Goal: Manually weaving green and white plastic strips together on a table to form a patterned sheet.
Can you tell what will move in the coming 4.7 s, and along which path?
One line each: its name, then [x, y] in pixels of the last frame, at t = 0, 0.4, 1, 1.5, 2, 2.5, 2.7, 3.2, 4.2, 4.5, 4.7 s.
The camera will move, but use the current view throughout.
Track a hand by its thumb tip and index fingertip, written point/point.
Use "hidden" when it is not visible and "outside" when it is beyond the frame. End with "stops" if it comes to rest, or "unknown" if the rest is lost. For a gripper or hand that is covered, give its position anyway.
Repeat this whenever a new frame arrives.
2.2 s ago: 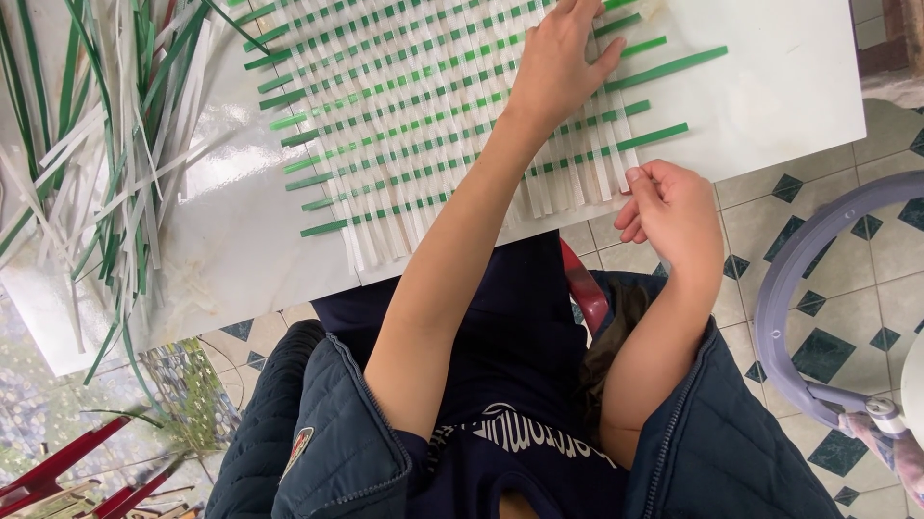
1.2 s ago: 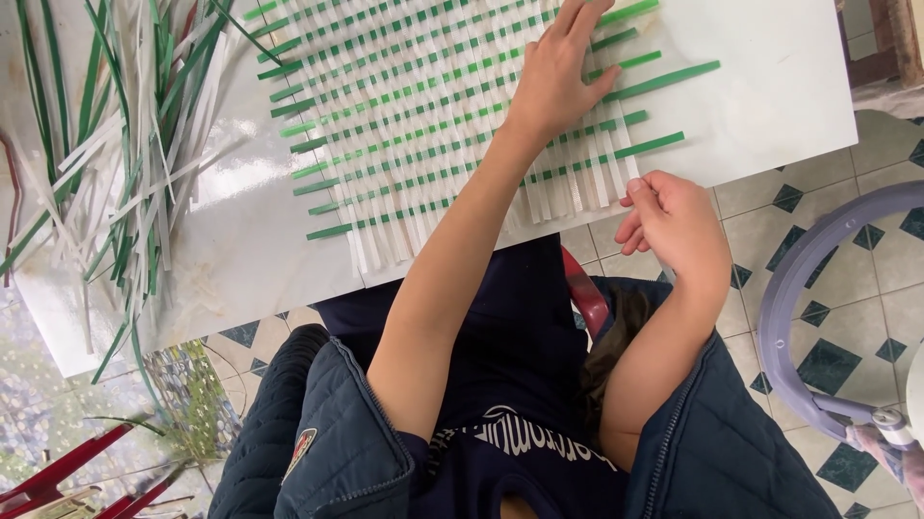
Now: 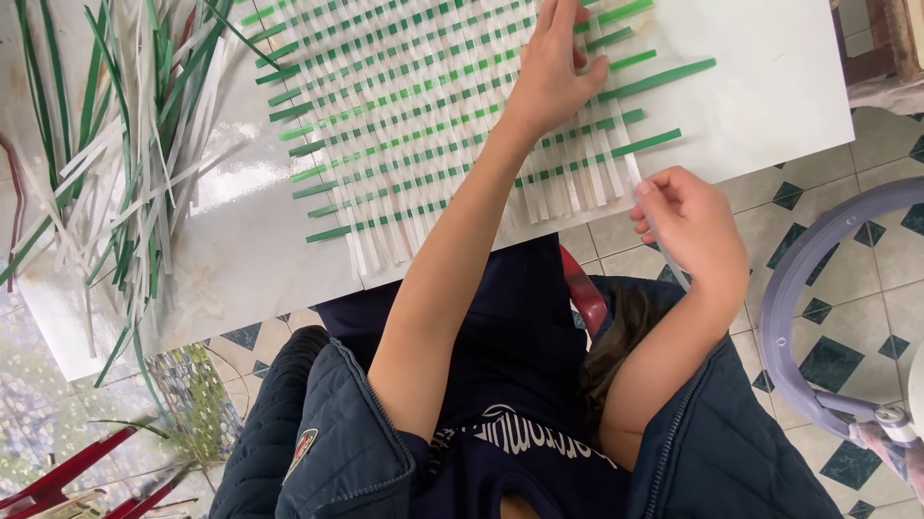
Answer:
white plastic strip: [632, 167] [627, 163] [626, 161] [625, 162] [626, 161] [623, 145] [621, 144] [631, 161] [627, 148] stops
left hand: [604, 59]/outside [566, 25]/outside [547, 27]/[580, 11] [552, 31]/[576, 21] [573, 8]/[577, 13] [557, 29]/[576, 23] [561, 24]/[578, 18] [570, 13]/[577, 7] [572, 22]/[583, 11] stops
right hand: [644, 187]/[634, 200] [635, 179]/[625, 202] [633, 178]/[624, 201] [635, 178]/[622, 199] [637, 178]/[622, 196] [636, 170]/[621, 189] [633, 168]/[617, 180] [644, 178]/[629, 188] stops

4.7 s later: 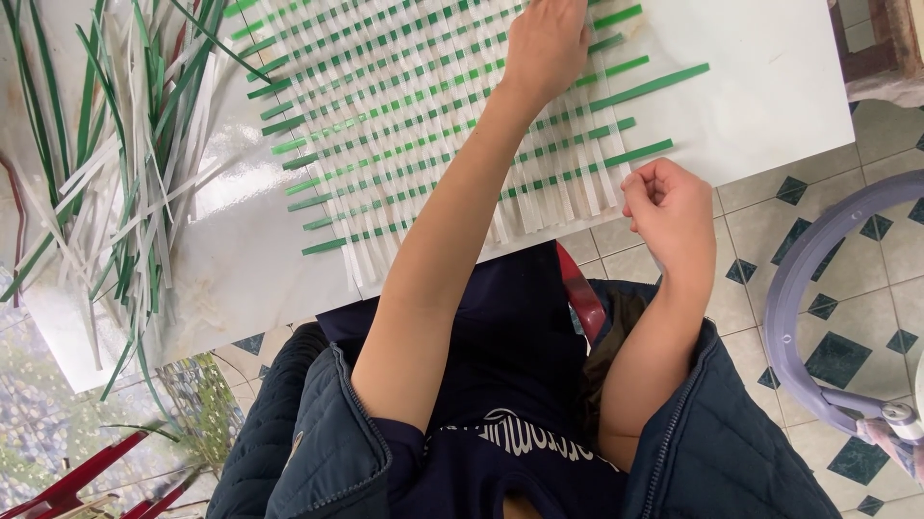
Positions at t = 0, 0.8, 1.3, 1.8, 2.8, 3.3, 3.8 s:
white plastic strip: [622, 153] [615, 150] [627, 173] [625, 169] [620, 200] [613, 185] [611, 180]
left hand: [563, 24]/[576, 15] [563, 21]/[570, 14] [569, 17]/outside [579, 11]/outside [612, 23]/[588, 22] [575, 26]/[588, 0] [596, 25]/outside
right hand: [636, 182]/[622, 193] [630, 171]/[617, 180] [645, 187]/[634, 203] [639, 184]/[628, 202] [628, 261]/[615, 245] [624, 218]/[611, 225] [620, 206]/[614, 231]

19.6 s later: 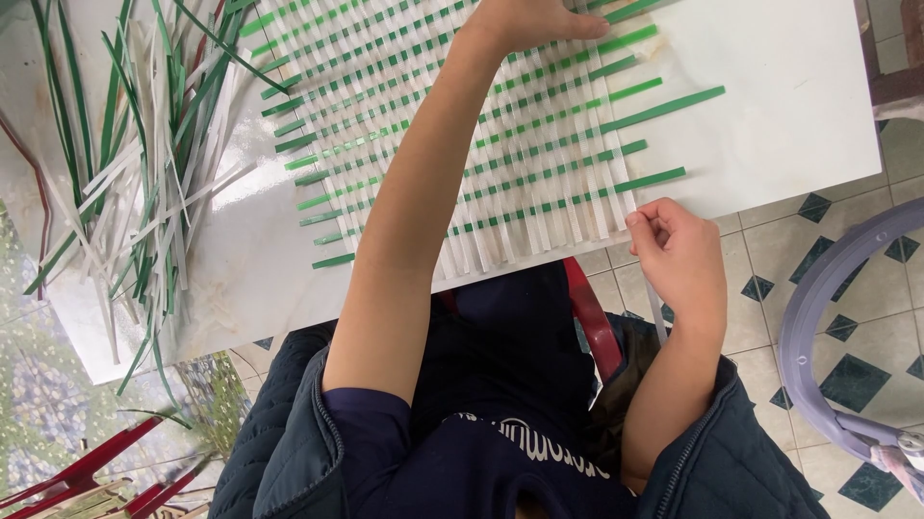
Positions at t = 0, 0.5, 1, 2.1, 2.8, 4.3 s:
right hand: [634, 216]/[629, 227] [632, 217]/[626, 226] [629, 225]/[622, 238] [626, 214]/[617, 221] [630, 229]/[624, 245] [622, 228]/[615, 245]

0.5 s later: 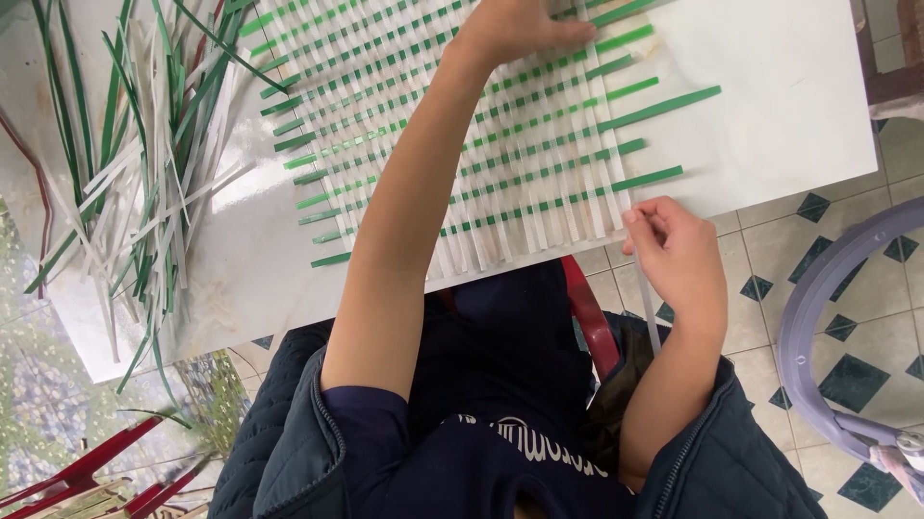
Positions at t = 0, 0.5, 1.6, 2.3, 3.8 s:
right hand: [631, 215]/[625, 224] [628, 223]/[621, 236] [625, 212]/[616, 219] [629, 226]/[624, 243] [621, 225]/[614, 243]

